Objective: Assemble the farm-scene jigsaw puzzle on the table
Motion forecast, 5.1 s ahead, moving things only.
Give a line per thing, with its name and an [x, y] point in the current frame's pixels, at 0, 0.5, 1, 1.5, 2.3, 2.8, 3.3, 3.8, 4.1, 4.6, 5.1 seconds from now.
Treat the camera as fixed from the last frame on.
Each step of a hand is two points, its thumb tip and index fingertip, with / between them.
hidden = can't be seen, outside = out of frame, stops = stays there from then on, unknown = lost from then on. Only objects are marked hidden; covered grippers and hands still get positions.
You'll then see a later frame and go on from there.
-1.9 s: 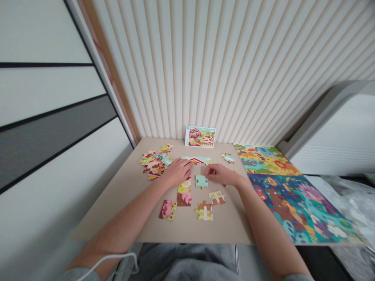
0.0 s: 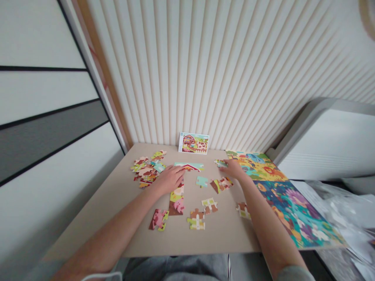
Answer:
plain light-blue sky puzzle piece: [202, 182] [202, 182] [202, 182] [202, 182] [202, 182] [202, 182] [202, 182] [201, 181] [201, 183] [213, 165] [211, 166]
light-blue corner puzzle piece with cloud: [223, 164] [232, 164] [214, 166] [209, 167] [208, 167] [206, 166] [215, 164] [222, 167] stops
right hand: [221, 168]/[222, 162] [231, 166]/[233, 159] [215, 170]/[214, 162] [211, 168]/[208, 164] [209, 170]/[206, 169] [210, 169]/[207, 164] [217, 167]/[218, 161] [202, 186]/[199, 175] [202, 189]/[201, 180] [214, 165]/[215, 162] [214, 166]/[213, 161]

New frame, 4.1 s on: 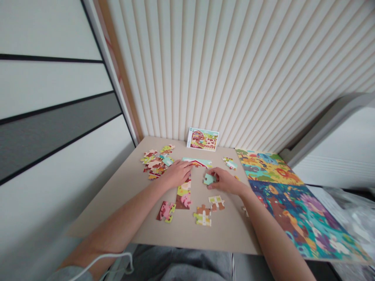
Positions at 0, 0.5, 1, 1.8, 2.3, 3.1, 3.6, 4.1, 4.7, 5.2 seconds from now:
plain light-blue sky puzzle piece: [209, 180] [221, 162] [220, 163] [217, 166] [218, 167] [209, 177] stops
light-blue corner puzzle piece with cloud: [231, 165] [231, 165] [231, 165] [231, 165] [231, 165] [231, 165] [231, 165] [232, 164] [231, 171] [234, 174]
left hand: [191, 172]/[195, 169] [191, 173]/[195, 169] [191, 173]/[196, 168] [190, 173]/[195, 169] [191, 173]/[196, 169] [190, 171]/[195, 167] [194, 178]/[200, 176] [199, 188]/[205, 187] stops
right hand: [210, 186]/[209, 176] [223, 162]/[224, 159] [222, 163]/[222, 158] [221, 164]/[218, 161] [223, 164]/[219, 161] [213, 174]/[211, 172] [252, 154]/[249, 156] [234, 166]/[236, 163] [233, 165]/[231, 163] [233, 167]/[234, 165]

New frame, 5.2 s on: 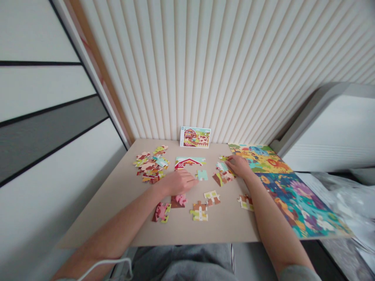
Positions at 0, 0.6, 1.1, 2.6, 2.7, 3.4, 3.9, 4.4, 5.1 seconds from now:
plain light-blue sky puzzle piece: [202, 175] [202, 175] [202, 175] [202, 175] [202, 175] [202, 175] [202, 175] [202, 175] [230, 154]
light-blue puzzle piece with green edge: [162, 162] [162, 162] [164, 163] [207, 161] stops
left hand: [192, 185]/[197, 184] [192, 182]/[197, 181] [169, 165]/[162, 161] [185, 171]/[187, 165] stops
right hand: [227, 162]/[227, 160] [227, 161]/[227, 158] [226, 162]/[225, 160] [214, 159]/[214, 160] [214, 159]/[215, 160] [220, 162]/[219, 161] [229, 160]/[229, 162] [204, 180]/[202, 170] [233, 152]/[236, 146]

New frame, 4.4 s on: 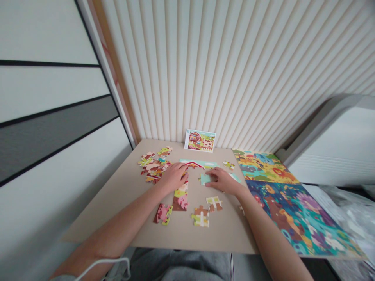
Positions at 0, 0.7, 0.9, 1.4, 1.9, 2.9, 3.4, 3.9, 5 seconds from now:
plain light-blue sky puzzle piece: [205, 180] [235, 160] [237, 160] [224, 166] [210, 176] stops
light-blue corner puzzle piece with cloud: [234, 177] [234, 177] [234, 177] [234, 177] [234, 177] [234, 177] [233, 175] [215, 180] [205, 187]
yellow-green puzzle piece: [229, 165] [229, 165] [229, 165] [229, 165] [229, 165] [229, 165] [229, 165] [229, 165] [229, 184]
right hand: [207, 185]/[206, 174] [237, 158]/[241, 153] [239, 158]/[240, 156] [227, 161]/[225, 159] [226, 165]/[223, 162] [235, 175]/[237, 173] [234, 179]/[234, 173] [218, 178]/[216, 177] [225, 177]/[225, 176]

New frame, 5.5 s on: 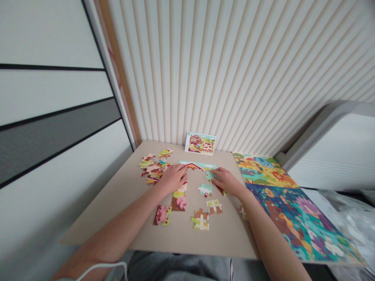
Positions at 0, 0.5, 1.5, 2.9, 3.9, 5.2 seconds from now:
plain light-blue sky puzzle piece: [210, 176] [220, 168] stops
light-blue corner puzzle piece with cloud: [205, 190] [205, 190] [205, 190] [227, 169] [228, 169] [230, 172]
pink pig puzzle piece: [162, 215] [162, 215] [162, 215] [162, 215] [162, 215] [174, 219]
left hand: [187, 175]/[189, 170] [187, 175]/[189, 170] [187, 175]/[189, 170] [186, 175]/[189, 171] [180, 174]/[185, 172] [169, 232]/[170, 212]
right hand: [215, 179]/[211, 172] [225, 172]/[219, 169] [220, 169]/[220, 166] [233, 172]/[228, 168] [233, 169]/[229, 165] [197, 236]/[192, 221]

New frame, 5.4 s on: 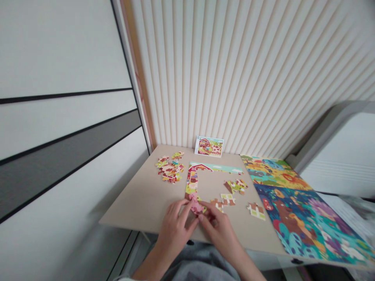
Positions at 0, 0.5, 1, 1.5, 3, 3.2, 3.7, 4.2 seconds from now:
pink pig puzzle piece: [197, 207] [204, 196] [202, 199] stops
left hand: [196, 218]/[196, 200] [191, 206]/[195, 196] [193, 211]/[201, 203] stops
right hand: [201, 215]/[199, 204] [209, 196]/[204, 191] [207, 198]/[202, 195] [202, 202]/[201, 201] [252, 216]/[247, 209] [248, 212]/[242, 205] [228, 195]/[223, 187] [224, 192]/[221, 185]

